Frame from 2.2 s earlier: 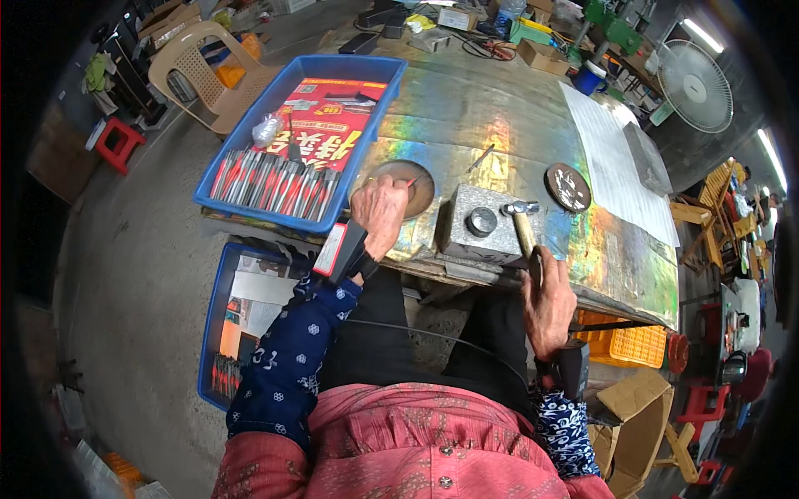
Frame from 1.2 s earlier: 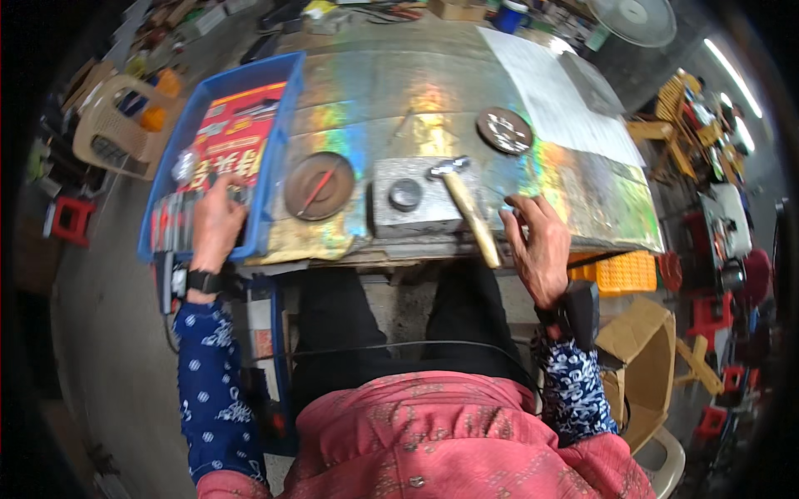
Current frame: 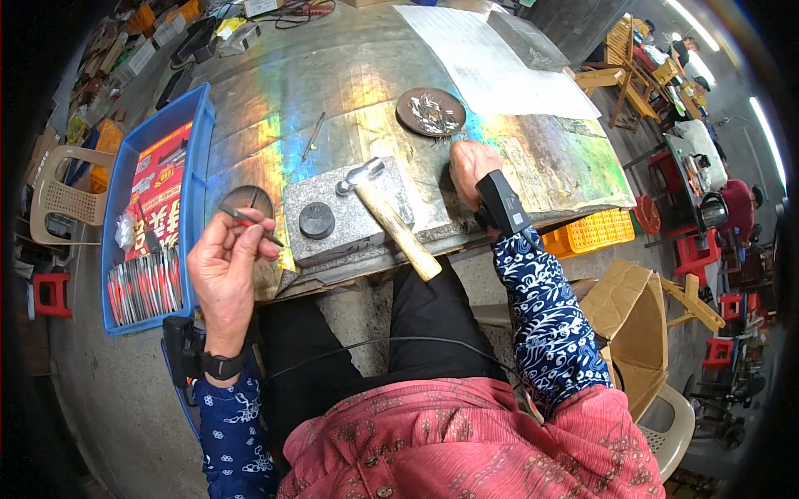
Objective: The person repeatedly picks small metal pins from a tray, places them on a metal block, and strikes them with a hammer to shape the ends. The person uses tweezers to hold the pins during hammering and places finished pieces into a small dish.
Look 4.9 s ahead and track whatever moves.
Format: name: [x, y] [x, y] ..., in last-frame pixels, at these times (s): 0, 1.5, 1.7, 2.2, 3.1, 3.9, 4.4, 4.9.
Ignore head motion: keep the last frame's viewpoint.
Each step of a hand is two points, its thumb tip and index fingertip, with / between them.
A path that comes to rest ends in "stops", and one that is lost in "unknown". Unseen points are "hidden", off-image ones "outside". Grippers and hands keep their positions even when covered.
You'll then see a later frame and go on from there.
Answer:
ball-peen hammer with wooden handle: [387, 216] [387, 216] [387, 216] [387, 216] [387, 216] [379, 202] [381, 199] [369, 182]
red and black tweezers: [250, 223] [293, 244] [294, 249] [293, 256] [263, 211] [278, 186] [308, 196] [315, 194]
left hand: [255, 224]/[259, 216] [301, 248]/[307, 235] [300, 253]/[308, 239] [300, 259]/[308, 244] [283, 215]/[285, 205] [296, 198]/[296, 189] [313, 208]/[309, 200] [318, 205]/[312, 198]
right hand: [451, 154]/[459, 162] [370, 271]/[364, 261] [363, 277]/[360, 265] [363, 281]/[365, 277] [389, 243]/[395, 231] [408, 251]/[407, 207] [414, 238]/[412, 200] [434, 230]/[435, 188]

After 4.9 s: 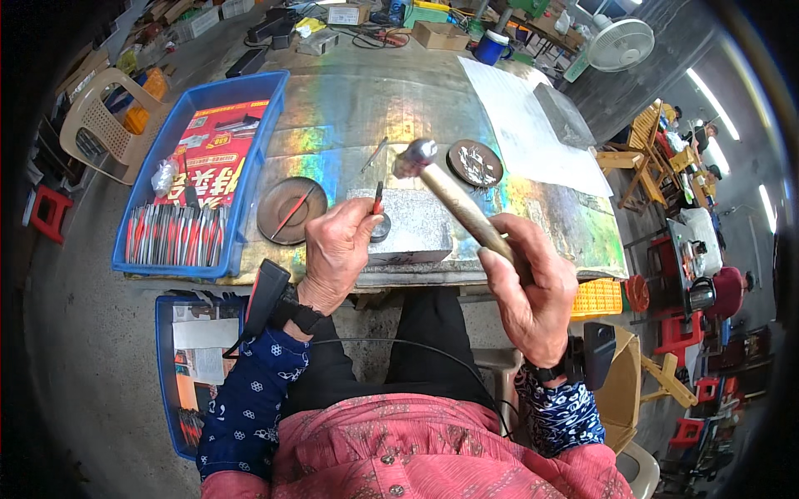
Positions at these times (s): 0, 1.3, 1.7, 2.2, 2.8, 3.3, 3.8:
ball-peen hammer with wooden handle: [459, 205] [437, 195] [454, 209] [437, 228] [429, 228] stops
red and black tweezers: [377, 205] [380, 205] [358, 188] [281, 200] [307, 199] [295, 215] [295, 215]
left hand: [378, 215]/[374, 207] [376, 212]/[374, 202] [363, 203]/[367, 196] [289, 215]/[288, 204] [291, 216]/[293, 214] [198, 211]/[203, 203] [161, 221]/[167, 194]
right hand: [487, 253]/[495, 223] [481, 236]/[482, 204] [480, 249]/[483, 223] [457, 264]/[460, 231] [437, 267]/[449, 231] [444, 267]/[452, 230] [447, 263]/[455, 230]

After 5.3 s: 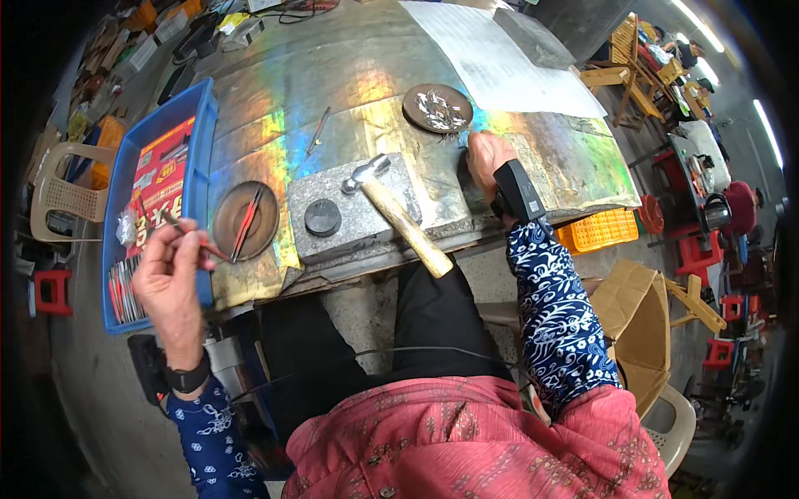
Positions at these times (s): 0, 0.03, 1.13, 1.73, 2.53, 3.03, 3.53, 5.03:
ball-peen hammer with wooden handle: [396, 215] [396, 215] [396, 215] [396, 215] [396, 215] [396, 215] [387, 201] [372, 178]
red and black tweezers: [200, 243] [202, 237] [282, 228] [292, 259] [289, 262] [272, 233] [281, 186] [324, 192]
left hand: [187, 236]/[188, 226] [199, 234]/[200, 224] [308, 238]/[304, 221] [301, 266]/[314, 246] [309, 270]/[317, 253] [290, 239]/[295, 224] [304, 200]/[304, 189] [328, 210]/[320, 196]
right hand: [467, 149]/[475, 152] [466, 147]/[474, 153] [423, 211]/[420, 205] [362, 284]/[361, 274] [362, 282]/[367, 284] [383, 255]/[391, 244] [417, 251]/[413, 206] [440, 247]/[441, 198]

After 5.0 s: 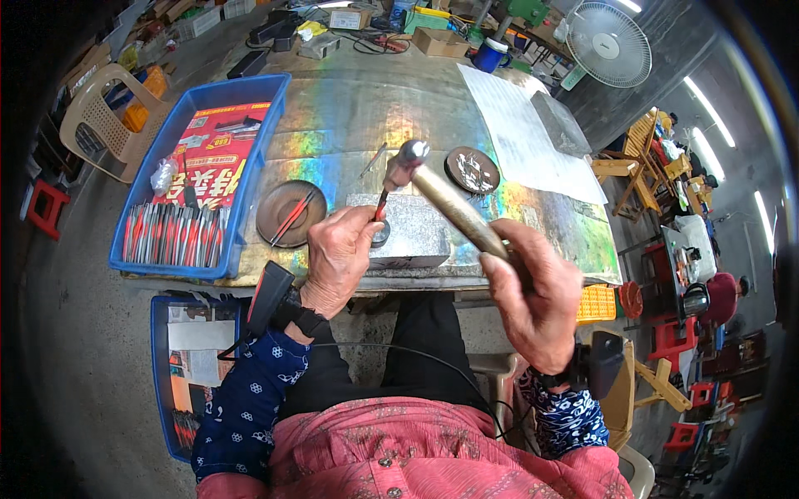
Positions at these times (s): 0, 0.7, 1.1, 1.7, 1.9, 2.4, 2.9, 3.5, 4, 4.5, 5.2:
ball-peen hammer with wooden handle: [452, 205] [590, 149] [464, 200] [438, 237] [430, 239] [421, 239] [418, 241] [419, 239] [438, 244] stops
red and black tweezers: [380, 210] [380, 208] [379, 208] [288, 216] [296, 214] [298, 208] [293, 221] stops
red and black tweezers: hidden hidden hidden hidden hidden hidden hidden hidden [143, 202] [240, 198] [292, 209]
left hand: [378, 225]/[376, 212] [376, 222]/[377, 212] [377, 220]/[377, 209] [283, 236]/[280, 217] [284, 233]/[283, 224] [289, 222]/[288, 217] [144, 222]/[145, 210] [133, 231]/[133, 233] [145, 217]/[140, 209] [246, 215]/[248, 203] [298, 230]/[300, 218]
right hand: [488, 262]/[498, 229] [577, 239]/[593, 182] [492, 247]/[496, 215] [460, 272]/[462, 238] [451, 276]/[452, 243] [440, 281]/[449, 241] [443, 271]/[452, 242] [442, 269]/[451, 243] [487, 240]/[492, 232] [491, 216]/[489, 206] [478, 208]/[483, 213]

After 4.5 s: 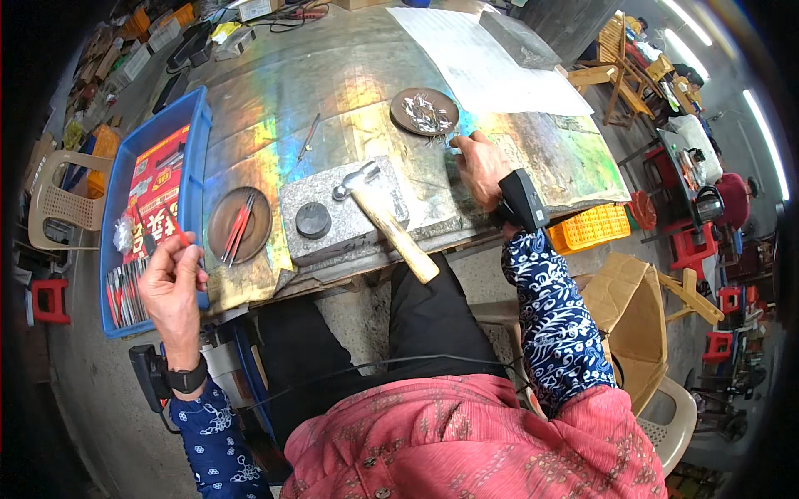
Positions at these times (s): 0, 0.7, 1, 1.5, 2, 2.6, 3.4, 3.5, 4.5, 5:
ball-peen hammer with wooden handle: [383, 220] [383, 220] [383, 220] [383, 220] [383, 220] [383, 220] [383, 220] [383, 220] [375, 208] [389, 186]
red and black tweezers: [181, 235] [230, 225] [237, 228] [266, 222] [280, 244] [278, 252] [281, 247] [280, 245] [276, 189] [310, 197]
left hand: [191, 248]/[190, 235] [242, 245]/[241, 232] [249, 245]/[249, 231] [283, 239]/[287, 227] [294, 255]/[301, 240] [287, 262]/[298, 247] [293, 252]/[299, 242] [290, 248]/[297, 239] [295, 201]/[295, 194] [314, 208]/[307, 200]
right hand: [461, 157]/[456, 146] [445, 151]/[453, 155] [461, 160]/[468, 154] [450, 181]/[444, 168] [358, 274]/[356, 265] [352, 279]/[354, 277] [350, 267]/[356, 263] [353, 264]/[359, 259] [400, 249]/[400, 207] [431, 224]/[428, 191]

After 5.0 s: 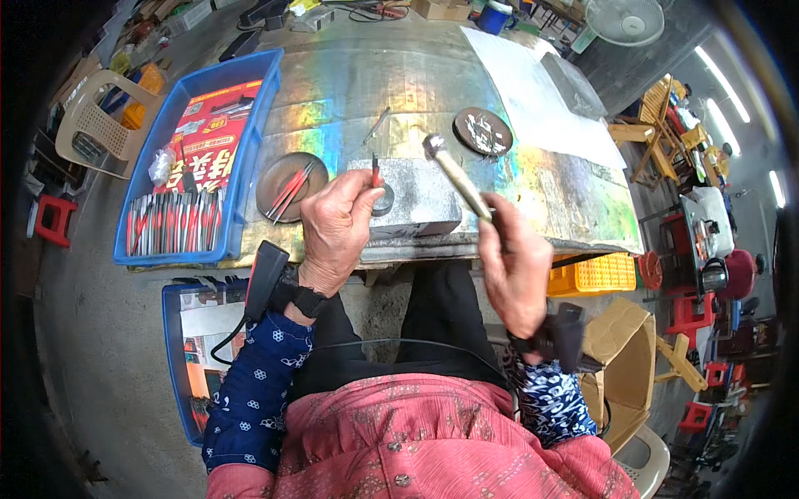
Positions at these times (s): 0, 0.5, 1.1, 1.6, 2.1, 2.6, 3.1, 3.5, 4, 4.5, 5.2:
ball-peen hammer with wooden handle: [462, 185] [449, 167] [449, 146] [471, 145] [455, 189] [437, 200] [433, 198] [433, 199] [437, 209] stops
red and black tweezers: [376, 177] [381, 178] [383, 172] [384, 172] [303, 172] [293, 191] [296, 184] [294, 196] [294, 196] [294, 196] hidden
red and black tweezers: hidden hidden hidden hidden hidden hidden hidden hidden hidden [159, 193] [339, 172]
left hand: [380, 188]/[375, 179] [379, 187]/[376, 176] [379, 188]/[378, 174] [381, 187]/[377, 176] [312, 195]/[309, 176] [286, 212]/[281, 203] [283, 206]/[285, 202] [148, 216]/[149, 209] [132, 223]/[135, 223] [159, 204]/[157, 196] [347, 180]/[347, 172]
right hand: [484, 228]/[489, 199] [499, 229]/[505, 180] [501, 210]/[501, 162] [503, 203]/[506, 164] [477, 223]/[484, 193] [458, 242]/[460, 202] [450, 245]/[459, 201] [452, 237]/[460, 204] [459, 230]/[468, 204] [507, 199]/[510, 191] [489, 163]/[493, 172]

